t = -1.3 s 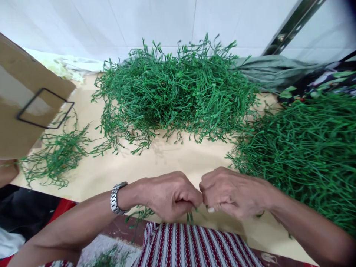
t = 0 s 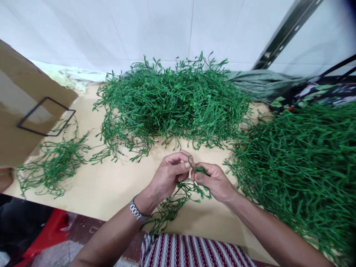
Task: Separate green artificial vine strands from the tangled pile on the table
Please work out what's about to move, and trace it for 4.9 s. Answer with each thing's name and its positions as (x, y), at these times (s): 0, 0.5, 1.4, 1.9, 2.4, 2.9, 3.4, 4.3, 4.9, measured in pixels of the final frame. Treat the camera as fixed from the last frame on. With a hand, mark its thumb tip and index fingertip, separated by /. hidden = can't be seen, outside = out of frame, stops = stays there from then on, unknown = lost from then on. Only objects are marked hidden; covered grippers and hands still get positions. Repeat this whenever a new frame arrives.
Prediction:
small tangled bunch of green vine strands: (179, 196) (182, 200) (178, 190) (183, 190) (183, 191) (181, 188) (180, 193) (180, 193) (184, 189)
left hand: (195, 166)/(193, 167) (182, 154)/(179, 158) (189, 149)/(191, 142) (188, 171)/(188, 174) (193, 174)/(195, 177) (190, 161)/(188, 162) (196, 168)/(196, 169) (198, 171)/(195, 171) (195, 168)/(196, 172)
right hand: (193, 176)/(194, 181) (203, 182)/(200, 191) (192, 171)/(190, 174) (201, 170)/(196, 164) (200, 173)/(200, 173) (212, 154)/(209, 154) (196, 172)/(195, 172) (198, 173)/(199, 173) (197, 172)/(198, 173)

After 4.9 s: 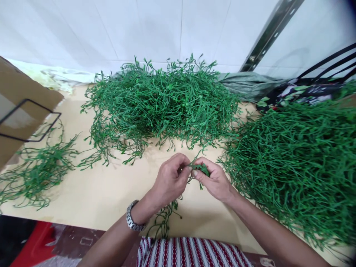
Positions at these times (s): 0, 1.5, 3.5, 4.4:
small tangled bunch of green vine strands: (179, 189) (193, 221) (169, 193) (169, 196)
left hand: (189, 167)/(191, 171) (172, 221)/(180, 236) (180, 166)/(174, 168) (175, 162)/(171, 165)
right hand: (191, 171)/(192, 172) (217, 217)/(219, 231) (217, 168)/(210, 159) (176, 172)/(171, 170)

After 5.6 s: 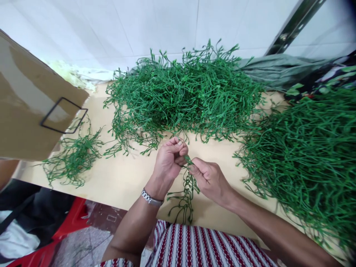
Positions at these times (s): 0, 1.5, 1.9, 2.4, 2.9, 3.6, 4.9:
small tangled bunch of green vine strands: (187, 184) (187, 176) (191, 180) (192, 175) (198, 175) (202, 171) (199, 181)
left hand: (186, 145)/(180, 145) (159, 141)/(163, 142) (159, 163)/(160, 161) (189, 175)/(189, 181) (191, 179)/(198, 181) (197, 175)/(197, 181) (212, 178)/(202, 175)
right hand: (190, 167)/(198, 178) (193, 168)/(201, 171) (197, 171)/(202, 173) (196, 178)/(202, 180) (191, 190)/(188, 162) (206, 173)/(203, 175) (211, 167)/(206, 164)

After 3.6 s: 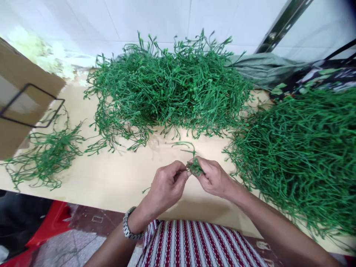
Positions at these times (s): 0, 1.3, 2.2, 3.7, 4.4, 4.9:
small tangled bunch of green vine strands: (192, 168) (189, 178) (160, 171) (156, 164) (154, 170) (178, 168)
left hand: (187, 171)/(187, 177) (202, 174)/(192, 171) (173, 158)/(162, 172) (176, 162)/(165, 168) (164, 149)/(162, 160) (179, 145)/(182, 155)
right hand: (196, 170)/(193, 171) (201, 163)/(196, 160) (236, 153)/(228, 157) (239, 162)/(230, 162) unknown

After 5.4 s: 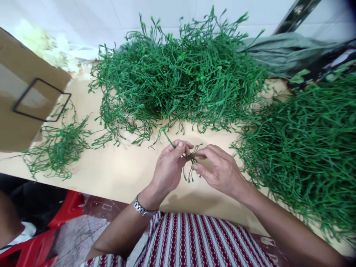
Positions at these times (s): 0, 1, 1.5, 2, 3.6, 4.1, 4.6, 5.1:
small tangled bunch of green vine strands: (188, 158) (192, 164) (192, 167) (190, 164) (200, 173) (201, 167) (205, 163) (205, 170)
left hand: (186, 144)/(188, 153) (190, 150)/(190, 161) (193, 157)/(192, 167) (191, 154)/(187, 159) (120, 157)/(124, 149) (196, 167)/(196, 172) (200, 169)/(204, 173) (203, 172)/(205, 178)
right hand: (194, 165)/(195, 158) (196, 165)/(191, 169) (192, 169)/(190, 171) (195, 165)/(191, 166) (203, 168)/(200, 169) (206, 170)/(201, 166) (205, 166)/(209, 168) (208, 170)/(209, 171)

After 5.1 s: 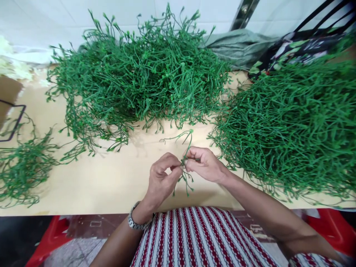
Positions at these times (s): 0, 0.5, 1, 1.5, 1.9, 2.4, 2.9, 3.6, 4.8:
small tangled bunch of green vine strands: (184, 165) (178, 166) (179, 162) (176, 164) (177, 168) (162, 165) (172, 160) (171, 166) (157, 160)
left hand: (182, 167)/(183, 172) (177, 166)/(174, 167) (176, 166)/(177, 170) (173, 169)/(173, 171) (181, 169)/(179, 174) (167, 161)/(165, 164) (175, 155)/(172, 156) (175, 164)/(170, 165) (159, 153)/(157, 154)
right hand: (186, 164)/(187, 165) (184, 163)/(180, 162) (188, 162)/(186, 165) (190, 166)/(184, 165) (181, 171)/(185, 173) (195, 157)/(191, 163) (174, 165)/(183, 165) (172, 170)/(180, 177) (179, 177)/(181, 183)

